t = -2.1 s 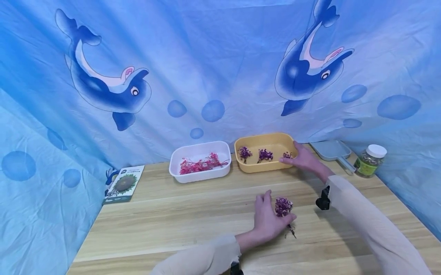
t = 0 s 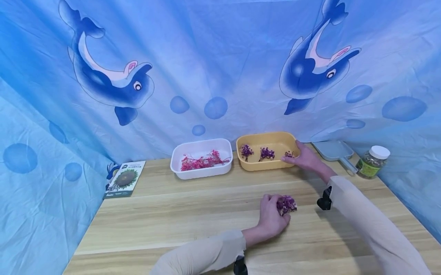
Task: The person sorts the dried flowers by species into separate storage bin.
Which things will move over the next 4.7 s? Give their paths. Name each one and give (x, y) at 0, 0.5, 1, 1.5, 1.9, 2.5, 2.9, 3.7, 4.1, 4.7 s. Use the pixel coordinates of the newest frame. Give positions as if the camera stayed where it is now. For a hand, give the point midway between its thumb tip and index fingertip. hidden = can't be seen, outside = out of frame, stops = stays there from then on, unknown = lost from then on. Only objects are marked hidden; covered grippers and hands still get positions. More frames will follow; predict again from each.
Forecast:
purple dried flower sprig: (286, 204) (286, 202) (280, 195) (274, 175) (268, 154) (262, 139) (259, 136) (266, 149) stops
left hand: (284, 211) (283, 208) (278, 200) (272, 177) (267, 156) (259, 138) (256, 135) (255, 134) (261, 136) (260, 152)

